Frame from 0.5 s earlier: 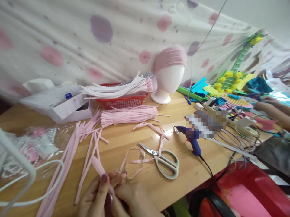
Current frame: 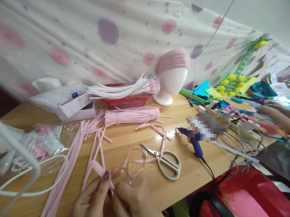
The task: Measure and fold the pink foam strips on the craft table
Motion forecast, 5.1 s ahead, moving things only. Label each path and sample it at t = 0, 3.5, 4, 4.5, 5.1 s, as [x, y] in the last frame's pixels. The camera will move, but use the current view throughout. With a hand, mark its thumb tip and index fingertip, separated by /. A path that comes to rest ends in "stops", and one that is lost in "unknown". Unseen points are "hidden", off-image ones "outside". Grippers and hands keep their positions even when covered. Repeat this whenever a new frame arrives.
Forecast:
pink fuzzy strip: [103, 176] [125, 151] stops
pink fuzzy strip: hidden hidden [70, 156] [127, 151] [147, 136]
left hand: [107, 170]/[111, 170] [75, 169]/[77, 160] [59, 173]/[59, 176] [109, 180]/[106, 186] [115, 182]/[120, 182]

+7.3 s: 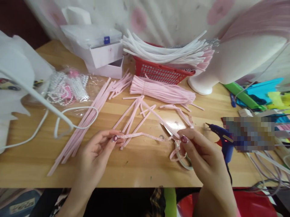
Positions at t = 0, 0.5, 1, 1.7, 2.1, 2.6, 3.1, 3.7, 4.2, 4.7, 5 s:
pink fuzzy strip: [170, 128] [153, 156] [164, 165] [155, 162] [156, 162] [154, 165] [153, 162] [153, 158] [156, 159] [154, 161] [156, 158]
pink measuring tape: [155, 138] [158, 145] [154, 146] [147, 156] [147, 156] [146, 159] [146, 156] [145, 156] [145, 156] [152, 155] [148, 157]
left hand: [117, 136]/[118, 135] [123, 139]/[124, 140] [127, 147]/[129, 144] [133, 148]/[130, 135] [138, 153]/[130, 136] [140, 153]/[131, 136] [130, 146]/[119, 131] [129, 145]/[115, 127] [123, 146]/[112, 128] [124, 145]/[112, 128] [125, 145]/[113, 129]
right hand: [182, 137]/[176, 142] [159, 154]/[155, 159] [156, 162]/[158, 170] [149, 158]/[154, 171] [148, 158]/[153, 172] [149, 161]/[155, 175] [150, 164]/[149, 149] [151, 156]/[145, 155] [150, 173]/[145, 151] [149, 166]/[146, 155] [152, 159]/[147, 162]

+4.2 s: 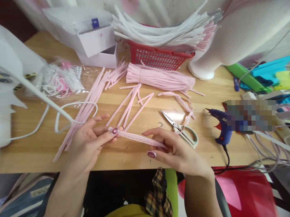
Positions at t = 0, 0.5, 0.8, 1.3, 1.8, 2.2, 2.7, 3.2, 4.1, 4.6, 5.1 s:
pink fuzzy strip: [153, 143] [151, 144] [153, 141] [152, 142] [149, 145] [151, 145] [146, 147] [149, 150] [153, 144] [153, 145] [153, 139]
pink measuring tape: [143, 140] [150, 139] [148, 140] [148, 140] [146, 142] [146, 142] [140, 145] [143, 147] [146, 143] [148, 143] [148, 137]
left hand: [120, 132]/[109, 117] [120, 130]/[108, 116] [122, 130]/[110, 117] [121, 128]/[106, 114] [118, 129]/[105, 113] [126, 132]/[109, 112] [138, 138]/[122, 116] [131, 136]/[112, 109] [124, 133]/[107, 109] [124, 133]/[107, 110] [126, 130]/[106, 108]
right hand: [148, 155]/[143, 137] [147, 149]/[144, 140] [149, 143]/[145, 146] [151, 139]/[154, 155] [149, 147]/[139, 150] [147, 150]/[140, 147] [139, 145]/[147, 161] [145, 153]/[145, 165] [154, 143]/[149, 147] [153, 144]/[148, 152] [152, 138]/[148, 146]

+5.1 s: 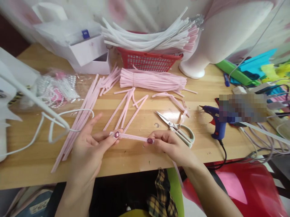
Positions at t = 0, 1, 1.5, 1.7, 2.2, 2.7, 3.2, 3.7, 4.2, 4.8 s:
pink fuzzy strip: [149, 140] [146, 141] [145, 143] [144, 136] [138, 136] [130, 129] [121, 146] [116, 142] [121, 132] [121, 138]
pink measuring tape: [143, 139] [148, 138] [147, 137] [150, 129] [177, 118] stops
right hand: [148, 140]/[145, 148] [153, 143]/[148, 148] [148, 140]/[143, 141] [148, 137]/[142, 126] [181, 92]/[179, 85] [139, 137]/[138, 149] [125, 150]/[123, 153] [126, 152]/[128, 161] [130, 144]/[133, 160] [125, 154]/[124, 159]

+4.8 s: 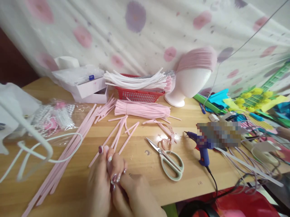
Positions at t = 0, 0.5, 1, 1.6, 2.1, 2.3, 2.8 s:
pink fuzzy strip: [110, 169] [114, 171] [117, 170] [142, 163] [136, 161] [137, 154] [136, 158]
left hand: [106, 144]/[111, 165] [111, 142]/[110, 165] [115, 146]/[120, 161] [114, 155]/[115, 148] [114, 157]/[118, 152] [83, 151]/[83, 142] [71, 154]/[71, 156]
right hand: [113, 189]/[112, 196] [112, 190]/[117, 199] [108, 192]/[111, 183] [137, 149]/[135, 156] [136, 161]/[138, 170] [136, 147]/[138, 158] [138, 150]/[140, 163]

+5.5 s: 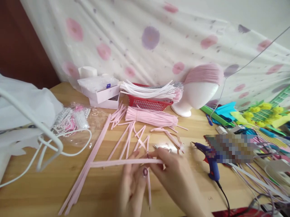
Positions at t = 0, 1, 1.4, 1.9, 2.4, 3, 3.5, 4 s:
pink fuzzy strip: [140, 162] [168, 153] [182, 151] [148, 155] [184, 151] [192, 169] [180, 169] [142, 175]
pink measuring tape: [170, 156] [141, 167] [156, 173] [145, 178] [153, 166] [161, 171] [161, 170] [180, 178]
left hand: [143, 168]/[141, 152] [114, 150]/[107, 146] [126, 156]/[113, 142] [137, 164]/[135, 154] [111, 154]/[103, 146] [119, 156]/[114, 155] [120, 159]/[117, 154] [124, 175]/[126, 166]
right hand: [153, 158]/[151, 162] [173, 162]/[176, 177] [186, 162]/[180, 157] [150, 160]/[145, 165] [189, 170]/[182, 167] [193, 170]/[188, 175] [170, 159]/[166, 164] [141, 173]/[135, 184]

